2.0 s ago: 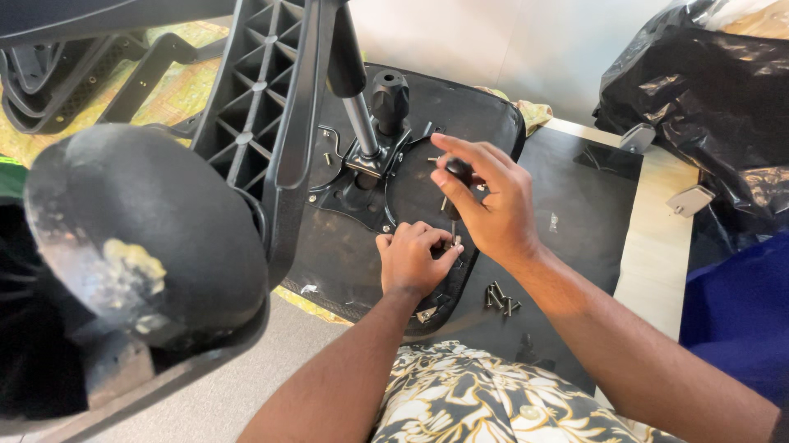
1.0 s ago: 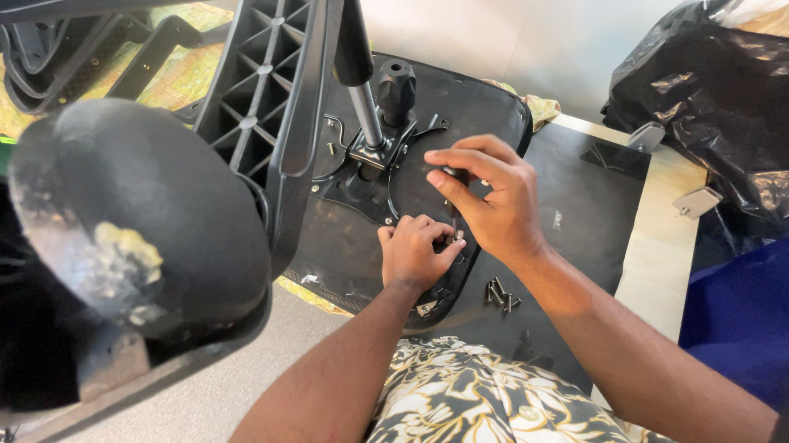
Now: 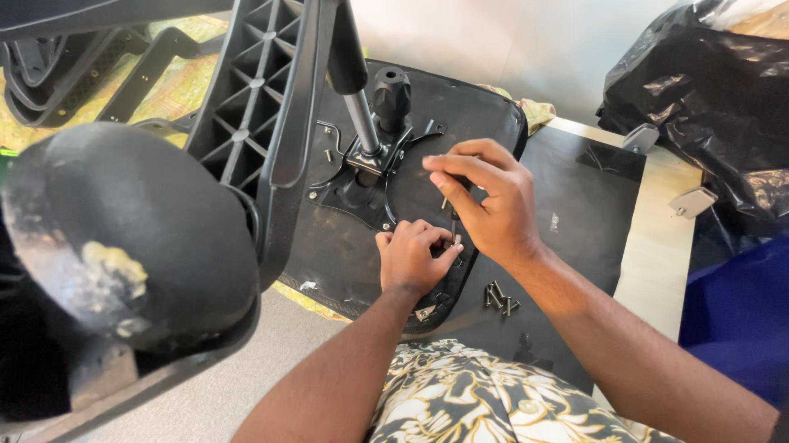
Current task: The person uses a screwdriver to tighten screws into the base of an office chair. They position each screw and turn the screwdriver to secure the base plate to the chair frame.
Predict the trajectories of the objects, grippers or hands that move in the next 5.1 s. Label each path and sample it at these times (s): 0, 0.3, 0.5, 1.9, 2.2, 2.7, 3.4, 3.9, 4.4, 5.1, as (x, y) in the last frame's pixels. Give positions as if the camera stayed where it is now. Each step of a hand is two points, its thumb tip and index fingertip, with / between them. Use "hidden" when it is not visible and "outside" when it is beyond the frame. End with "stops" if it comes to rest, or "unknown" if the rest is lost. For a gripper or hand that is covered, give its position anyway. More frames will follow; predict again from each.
right hand: (441, 170)/(434, 150) (444, 172)/(437, 153) (463, 170)/(445, 159) (444, 174)/(435, 151) (445, 177)/(439, 147) (459, 176)/(449, 149) (448, 178)/(443, 157) stops

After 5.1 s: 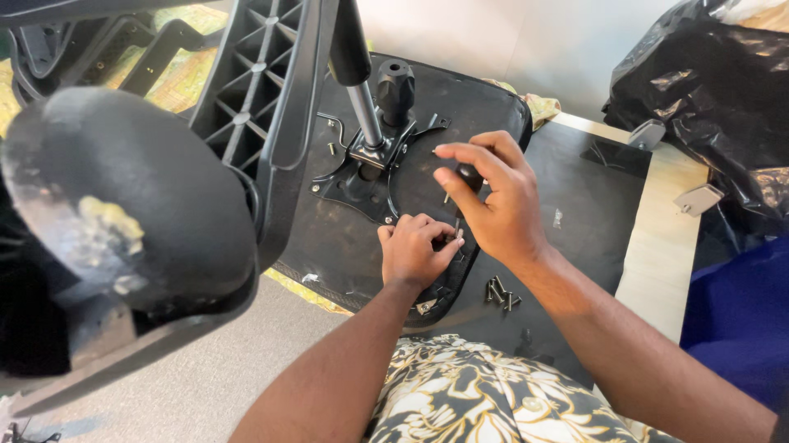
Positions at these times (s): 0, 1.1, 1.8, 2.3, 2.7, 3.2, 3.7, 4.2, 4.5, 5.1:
black-handled screwdriver: (464, 194) (457, 190) (455, 189) (460, 183) (460, 189) (462, 186) (473, 189) (488, 154) (467, 183) (509, 174)
metal screw: (446, 197) (446, 197) (446, 197) (446, 197) (446, 197) (446, 197) (446, 197) (446, 197) (450, 199) (487, 174)
left hand: (460, 242)/(452, 241) (459, 242)/(451, 240) (458, 241)/(450, 240) (460, 240)/(449, 242) (459, 242)/(451, 241) (459, 242)/(451, 241) (459, 239)/(450, 239) (458, 240)/(455, 242) (458, 243)/(461, 237) (463, 207)/(460, 189)
right hand: (447, 173)/(443, 150) (451, 164)/(445, 129) (439, 165)/(436, 140) (451, 151)/(445, 128) (456, 157)/(445, 135) (459, 153)/(449, 121) (455, 161)/(462, 133) (460, 160)/(475, 152) (450, 193)/(461, 182) (492, 176)/(497, 165)

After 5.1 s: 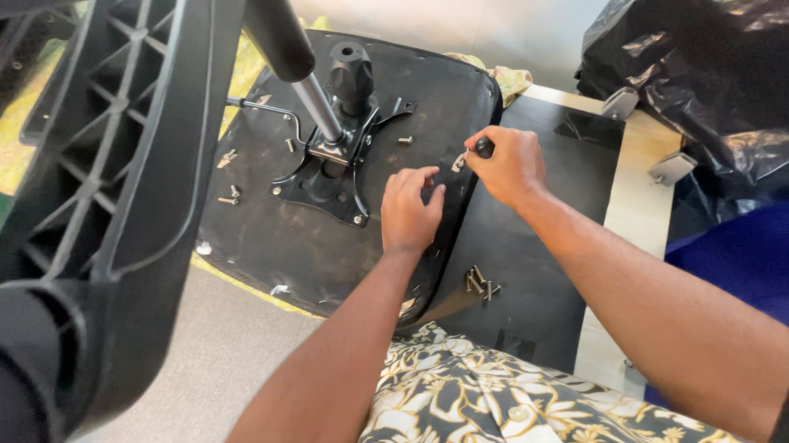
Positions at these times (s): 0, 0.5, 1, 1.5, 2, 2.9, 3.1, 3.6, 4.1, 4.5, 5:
black-handled screwdriver: (486, 149) (505, 172) (484, 146) (506, 142) (500, 98) (497, 98) (499, 98) (495, 100) (474, 102) (477, 102) (465, 102)
metal screw: (462, 158) (455, 164) (452, 166) (456, 159) (457, 161) (457, 156) (459, 156) (458, 152) (452, 148) (450, 150) (446, 154)
left hand: (440, 188)/(435, 170) (457, 172)/(454, 165) (459, 173)/(453, 167) (461, 168)/(454, 169) (460, 170)/(454, 170) (461, 171)/(455, 172) (461, 171)/(455, 172) (461, 171)/(454, 171) stops
right hand: (468, 152)/(472, 140) (464, 167)/(463, 158) (464, 161)/(466, 156) (473, 130)/(476, 115) (500, 57)/(510, 49) (497, 58)/(509, 48) (500, 56)/(512, 46) (494, 61)/(507, 49) (467, 60)/(467, 31) (480, 53)/(482, 34) (469, 66)/(464, 21)

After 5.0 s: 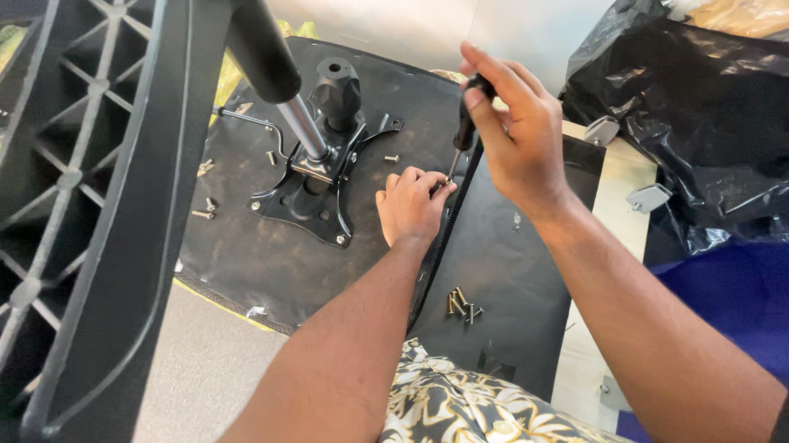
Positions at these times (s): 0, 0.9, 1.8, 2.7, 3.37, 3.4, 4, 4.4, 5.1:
black-handled screwdriver: (466, 130) (472, 130) (476, 196) (479, 187) (477, 187) (477, 187) hidden hidden (503, 230)
left hand: (453, 187)/(444, 184) (446, 185)/(444, 188) (450, 183)/(450, 180) (453, 182)/(451, 177) (434, 170)/(434, 171) (434, 170)/(435, 171) (434, 170)/(433, 174) (433, 172)/(433, 175) (449, 185)/(441, 184)
right hand: (473, 96)/(473, 53) (474, 83)/(478, 54) (451, 194)/(460, 185) (461, 196)/(459, 179) (453, 203)/(456, 187) (455, 204)/(457, 188) (444, 200)/(455, 187) (442, 196)/(453, 193) (470, 175)/(482, 171)

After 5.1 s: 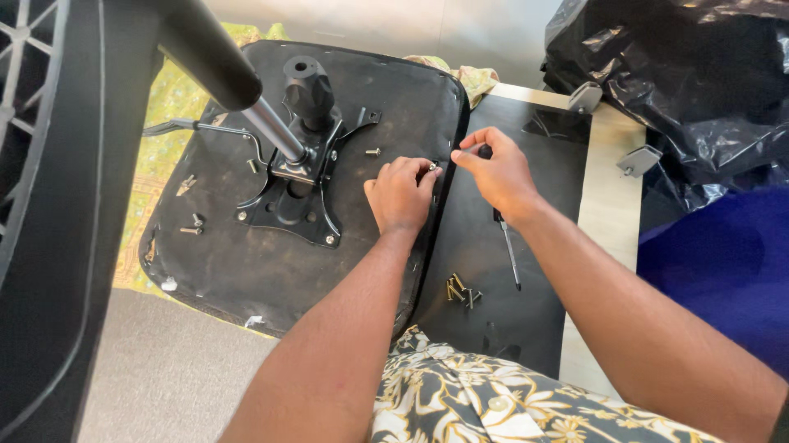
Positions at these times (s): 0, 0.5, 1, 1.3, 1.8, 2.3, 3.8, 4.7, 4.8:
black-handled screwdriver: (497, 207) (503, 208) (450, 163) (459, 153) (469, 152) (467, 148) (451, 152) (458, 125) (450, 124)
left hand: (437, 171)/(429, 171) (434, 176)/(431, 174) (440, 191)/(423, 167) (444, 189)/(432, 180) (445, 197)/(437, 185) (445, 198)/(432, 173) (435, 182)/(426, 185) stops
right hand: (456, 157)/(467, 152) (453, 161)/(456, 153) (438, 174)/(440, 167) (446, 161)/(449, 155) (447, 163)/(454, 155) (449, 163)/(452, 154) (428, 171)/(441, 169) (457, 105)/(460, 72) (445, 100)/(453, 64)

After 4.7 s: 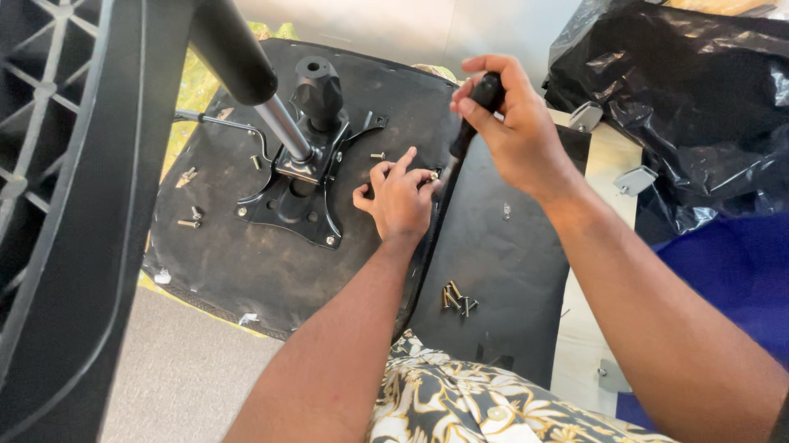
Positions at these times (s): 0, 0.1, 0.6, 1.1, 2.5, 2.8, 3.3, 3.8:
black-handled screwdriver: (466, 127) (459, 124) (454, 126) (457, 126) (448, 129) (450, 129) (439, 123) (441, 127)
right hand: (466, 107)/(471, 75) (456, 101)/(467, 65) (447, 97)/(458, 61) (450, 97)/(458, 61) (429, 97)/(432, 71) (433, 94)/(441, 77) (440, 85)/(419, 52) (418, 98)/(418, 69)

